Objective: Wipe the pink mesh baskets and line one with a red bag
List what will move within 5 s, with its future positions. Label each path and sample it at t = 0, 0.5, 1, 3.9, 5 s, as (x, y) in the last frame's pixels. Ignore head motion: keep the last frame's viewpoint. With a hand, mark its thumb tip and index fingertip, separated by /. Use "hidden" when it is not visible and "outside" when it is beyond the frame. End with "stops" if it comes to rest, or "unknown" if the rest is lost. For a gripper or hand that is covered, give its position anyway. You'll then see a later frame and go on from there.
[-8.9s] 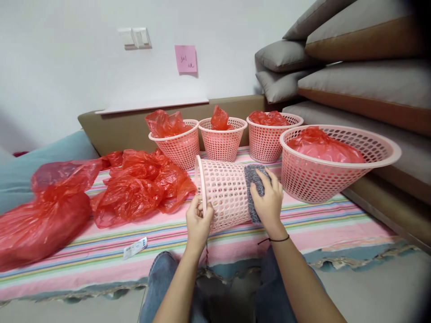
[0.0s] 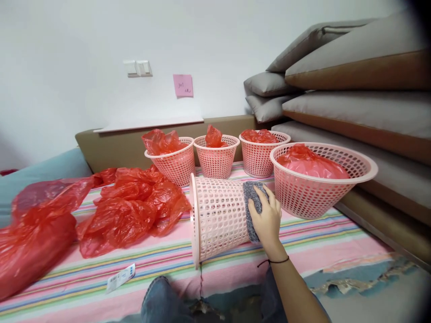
gray scrubbing cloth: (255, 207) (233, 208) (263, 207) (257, 209) (223, 216)
right hand: (252, 199)/(253, 187) (229, 209)/(227, 194) (257, 199)/(258, 187) (256, 202)/(257, 191) (222, 221)/(213, 199)

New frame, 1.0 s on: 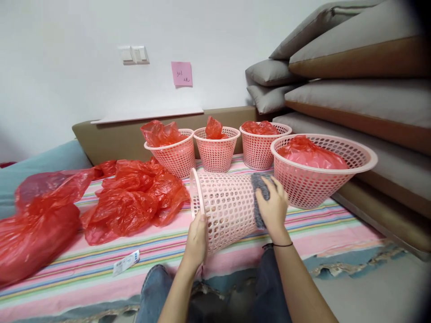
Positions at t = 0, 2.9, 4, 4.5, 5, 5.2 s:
gray scrubbing cloth: (262, 197) (256, 199) (224, 205) (234, 213) (230, 213) (224, 201)
left hand: (206, 211)/(216, 211) (198, 197)/(190, 187) (220, 200)/(217, 197) (221, 205)/(218, 203) (218, 205)/(214, 208) (217, 201)/(213, 205)
right hand: (257, 189)/(258, 178) (256, 193)/(256, 182) (223, 209)/(214, 189) unknown

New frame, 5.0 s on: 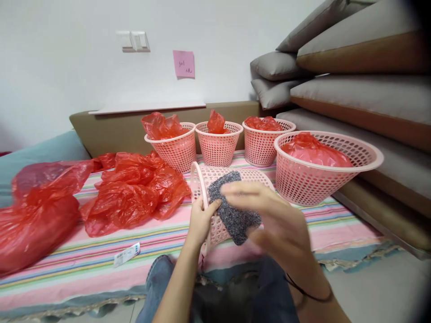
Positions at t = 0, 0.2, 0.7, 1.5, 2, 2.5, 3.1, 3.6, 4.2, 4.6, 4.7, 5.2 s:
gray scrubbing cloth: (233, 208) (228, 196) (246, 186) (225, 190) (230, 189) (263, 191) (258, 193) (243, 192) (235, 196) (236, 191) (227, 194) (237, 190)
left hand: (221, 199)/(217, 202) (220, 195)/(216, 200) (219, 199)/(220, 203) (213, 198)/(214, 209) (217, 196)/(223, 199) (219, 197)/(225, 197) (218, 209)/(220, 194) (216, 205)/(217, 191) (216, 201)/(219, 190) (213, 196)/(217, 188) stops
right hand: (234, 202)/(224, 193) (225, 200)/(221, 183) (235, 181)/(235, 167) (221, 197)/(216, 180) (225, 194)/(222, 178) (261, 186)/(262, 173) (255, 186)/(256, 173) (241, 191)/(240, 177) (233, 196)/(231, 180) (233, 198)/(230, 183) (225, 202)/(219, 186) (234, 197)/(231, 181)

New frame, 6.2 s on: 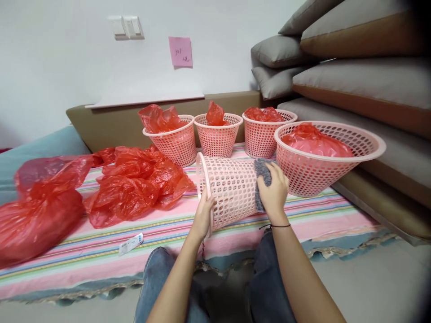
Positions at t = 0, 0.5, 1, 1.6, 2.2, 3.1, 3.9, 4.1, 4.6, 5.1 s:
gray scrubbing cloth: (263, 182) (241, 183) (258, 183) (266, 182) (269, 183) (236, 186) (226, 190) (250, 185) (271, 185) (226, 185)
left hand: (214, 194)/(216, 183) (213, 194)/(216, 184) (203, 176)/(216, 177) (214, 197)/(218, 194) (217, 201)/(221, 196) (214, 193)/(212, 204) (213, 196)/(215, 204) (215, 200)/(216, 209) (215, 186)/(216, 177) (217, 198)/(213, 189)
right hand: (260, 177)/(261, 163) (238, 183)/(237, 168) (254, 180)/(251, 169) (263, 176)/(262, 163) (268, 176)/(269, 164) (234, 191)/(229, 174) (221, 197)/(214, 181) (249, 182)/(248, 167) (270, 179)/(271, 166) (219, 194)/(214, 177)

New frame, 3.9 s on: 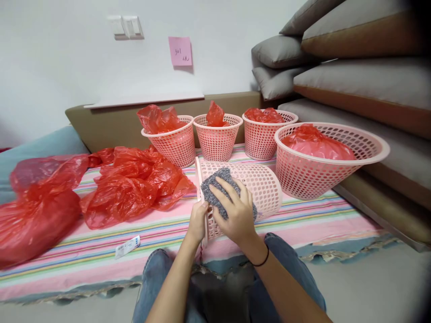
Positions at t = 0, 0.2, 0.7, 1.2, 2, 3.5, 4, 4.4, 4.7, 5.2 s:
pink mesh basket: (238, 196) (235, 196) (235, 194) (237, 192) (236, 194) (235, 188) (233, 188) (231, 195) (234, 197) (234, 199)
gray scrubbing cloth: (224, 193) (249, 188) (271, 188) (224, 189) (227, 192) (240, 207) (244, 209) (244, 197) (244, 190) (226, 189)
left hand: (211, 199)/(213, 208) (212, 203)/(214, 212) (212, 189)/(214, 179) (215, 202)/(211, 193) (208, 195)/(206, 197) (225, 192)/(219, 188) (219, 191)/(225, 174) (214, 194)/(208, 177) (209, 196)/(195, 182) (211, 197)/(218, 190)
right hand: (219, 201)/(211, 184) (248, 185)/(247, 170) (270, 182)/(271, 169) (217, 197)/(212, 180) (218, 195)/(214, 177) unknown

